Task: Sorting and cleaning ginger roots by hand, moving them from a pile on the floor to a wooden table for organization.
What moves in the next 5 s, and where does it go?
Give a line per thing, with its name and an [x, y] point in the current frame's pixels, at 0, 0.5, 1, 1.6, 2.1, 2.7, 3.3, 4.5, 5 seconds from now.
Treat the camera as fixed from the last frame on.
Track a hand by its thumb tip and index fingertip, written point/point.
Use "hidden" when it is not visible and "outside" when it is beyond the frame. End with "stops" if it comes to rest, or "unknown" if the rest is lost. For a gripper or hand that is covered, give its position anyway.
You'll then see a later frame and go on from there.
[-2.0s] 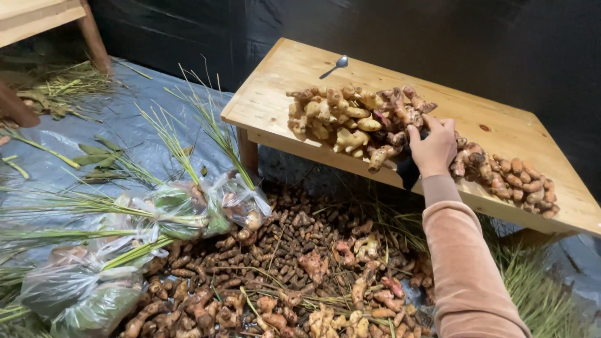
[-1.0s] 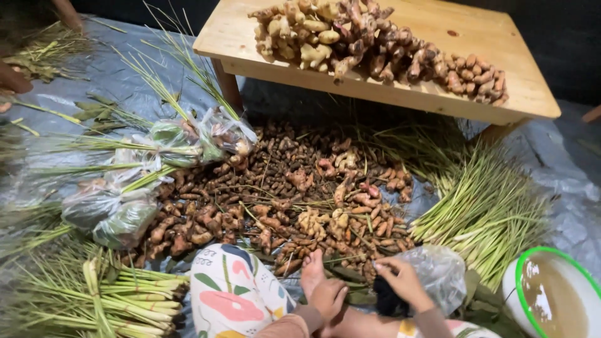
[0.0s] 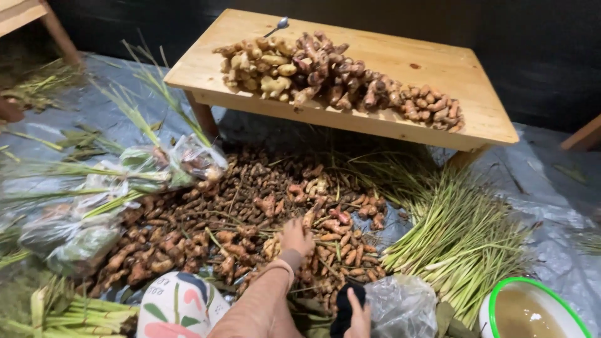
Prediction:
black cloth: [346, 306] [338, 304] [341, 301] [323, 288] [349, 305] [322, 313] [319, 316] [308, 317] [324, 322]
elongated ginger root: [313, 213] [316, 221] [304, 245] [306, 295] [294, 289] [323, 284] [291, 282] [295, 329] [301, 325]
left hand: [309, 234]/[301, 218] [313, 235]/[306, 232] [295, 250]/[298, 255] [296, 309]/[296, 295] [274, 299]/[278, 280] [290, 320]/[277, 274] [283, 299]/[286, 288] outside/[294, 318] [289, 317]/[302, 333]
right hand: [352, 292]/[348, 292] [339, 294]/[335, 294] [368, 289]/[338, 286] [318, 288]/[318, 277] [358, 298]/[355, 288] [333, 297]/[326, 298] [322, 316]/[327, 298] [305, 314]/[302, 299] [336, 305]/[328, 289]

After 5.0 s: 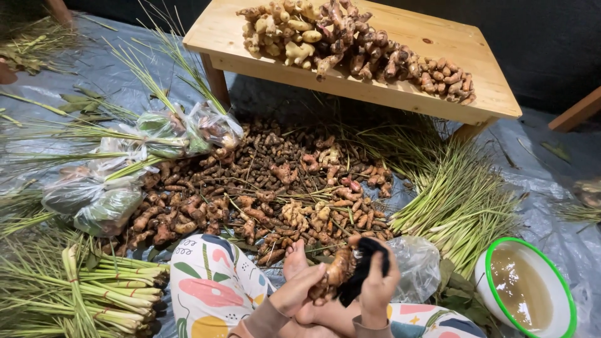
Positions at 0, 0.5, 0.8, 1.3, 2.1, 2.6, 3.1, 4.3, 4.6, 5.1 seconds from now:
black cloth: [364, 265] [338, 263] [347, 255] [328, 257] [375, 262] [362, 278] [346, 255] [385, 246] [394, 257] [389, 263]
elongated ginger root: [335, 272] [329, 270] [340, 280] [340, 275] [339, 269] [331, 255] [328, 246] [343, 282] [349, 259] [352, 285]
left hand: [325, 266]/[336, 279] [329, 277]/[329, 279] [333, 285]/[336, 276] [332, 282]/[336, 284] [324, 271]/[339, 260] [321, 260]/[334, 250] [319, 261]/[328, 241] [333, 273]/[343, 287] [332, 271]/[343, 262] [332, 274]/[305, 244]
right hand: [375, 250]/[366, 237] [332, 258]/[331, 248] [355, 244]/[350, 242] [326, 261]/[320, 250] [413, 256]/[411, 244] [370, 255]/[383, 227] [331, 258]/[335, 247] [381, 242]/[372, 240] [399, 246]/[396, 233] [380, 258]/[378, 255]

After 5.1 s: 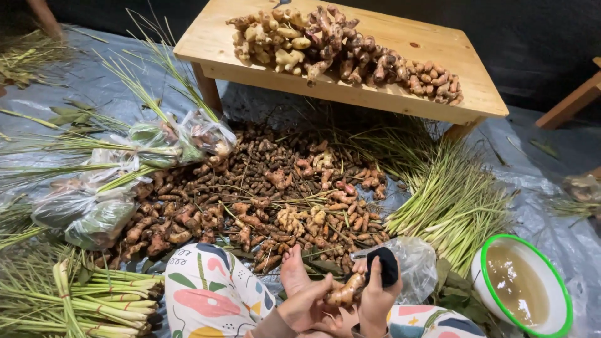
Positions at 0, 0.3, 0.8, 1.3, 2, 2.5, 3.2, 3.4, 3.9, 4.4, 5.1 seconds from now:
black cloth: [383, 265] [379, 261] [334, 261] [377, 259] [359, 266] [340, 267] [339, 271] [337, 270] [342, 266] [334, 269] [336, 266]
elongated ginger root: [348, 288] [342, 279] [333, 276] [325, 274] [335, 282] [327, 275] [331, 256] [328, 258] [329, 254] [320, 257] [316, 262]
left hand: [327, 278]/[301, 249] [331, 279]/[341, 281] [327, 280]/[335, 271] [324, 275]/[330, 266] [329, 285]/[338, 266] [328, 289]/[330, 262] [323, 263]/[331, 250] [318, 264]/[326, 252] [323, 267]/[330, 253] [313, 261]/[318, 240] [305, 252]/[318, 241]
right hand: [375, 260]/[372, 257] [386, 249]/[381, 240] [332, 257]/[327, 248] [393, 255]/[392, 244] [361, 253]/[363, 240] [340, 258]/[333, 247] [340, 264]/[338, 251] [335, 266]/[332, 258] [342, 273]/[345, 245] [346, 269]/[347, 246] [343, 270]/[340, 252]

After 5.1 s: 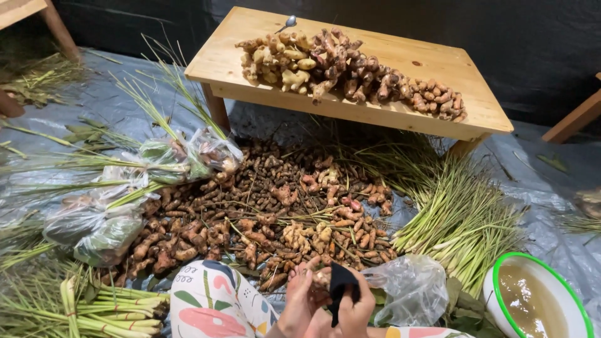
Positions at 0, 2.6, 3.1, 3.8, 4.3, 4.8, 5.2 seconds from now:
black cloth: [342, 284] [373, 83] [365, 73] [363, 178] [346, 299] [348, 289] [349, 296]
elongated ginger root: [321, 280] [381, 48] [376, 49] [369, 51] stops
right hand: [348, 289]/[346, 270] [383, 61]/[386, 46] [370, 49]/[374, 58] [367, 162]/[364, 155] [350, 287]/[344, 288] [352, 287]/[349, 276] [351, 288]/[347, 284]

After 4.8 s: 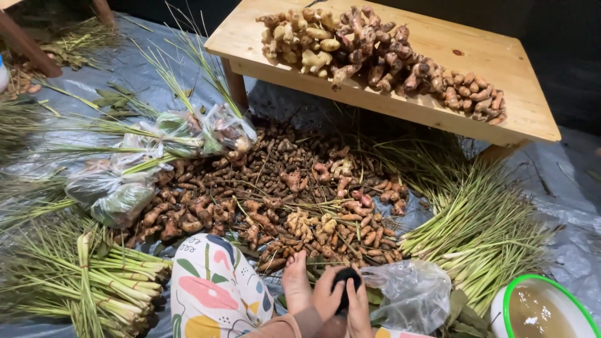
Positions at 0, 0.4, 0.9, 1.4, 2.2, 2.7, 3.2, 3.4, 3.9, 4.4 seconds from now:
black cloth: [346, 284] [348, 291] [346, 286] [363, 263] [345, 274] [367, 281] [346, 290] [345, 294] [337, 282] [353, 288]
knobby reddish ginger root: [294, 181] [294, 181] [296, 183] [317, 230] [328, 260] [316, 249] [328, 267] [322, 264] [319, 283] [324, 270]
left hand: [341, 285]/[346, 272] [319, 223]/[319, 207] [308, 199]/[302, 186] [307, 232]/[315, 218] [320, 269]/[322, 252] [315, 262]/[318, 240] [316, 275]/[326, 250] [308, 260]/[318, 256] [315, 265]/[324, 277] [321, 276]/[327, 264]
right hand: [351, 283]/[349, 271] [351, 284]/[348, 279] [348, 274]/[339, 268] [378, 265]/[376, 248] [337, 278]/[343, 264] [367, 291]/[374, 266] [344, 275]/[337, 270] [353, 278]/[345, 271] [331, 279]/[338, 253] [362, 276]/[361, 261]

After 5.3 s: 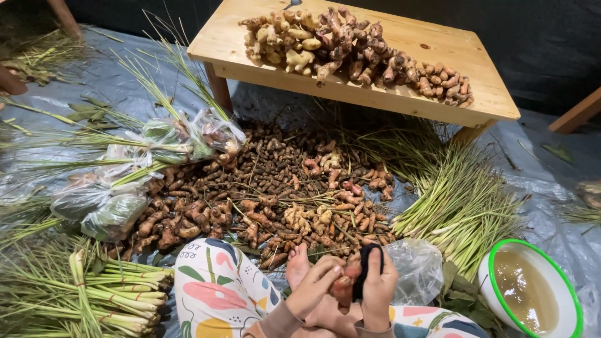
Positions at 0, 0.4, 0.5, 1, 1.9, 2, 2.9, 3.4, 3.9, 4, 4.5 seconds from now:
black cloth: [368, 266] [325, 283] [324, 280] [356, 266] [341, 281] [361, 279] [362, 270] [359, 268] [367, 271] stops
knobby reddish ginger root: [345, 281] [317, 272] [313, 274] [314, 270] [318, 257] [315, 258] [334, 255] [338, 258] [338, 260] [338, 261] [344, 269]
left hand: [336, 269]/[345, 269] [311, 249]/[310, 251] [306, 247]/[310, 256] [297, 230]/[301, 245] [306, 255]/[317, 247] [303, 251]/[312, 245] [338, 266]/[336, 243] [338, 280]/[332, 238] [325, 260]/[336, 244] [326, 260]/[340, 251] [332, 256]/[351, 256]
right hand: [375, 252]/[367, 241] [322, 279]/[323, 264] [322, 281]/[323, 264] [364, 260]/[358, 246] [325, 275]/[337, 268] [349, 273]/[357, 263] [340, 270]/[354, 248] [361, 263]/[355, 247] [377, 263]/[373, 246] [381, 263]/[382, 236] [373, 262]/[368, 252]

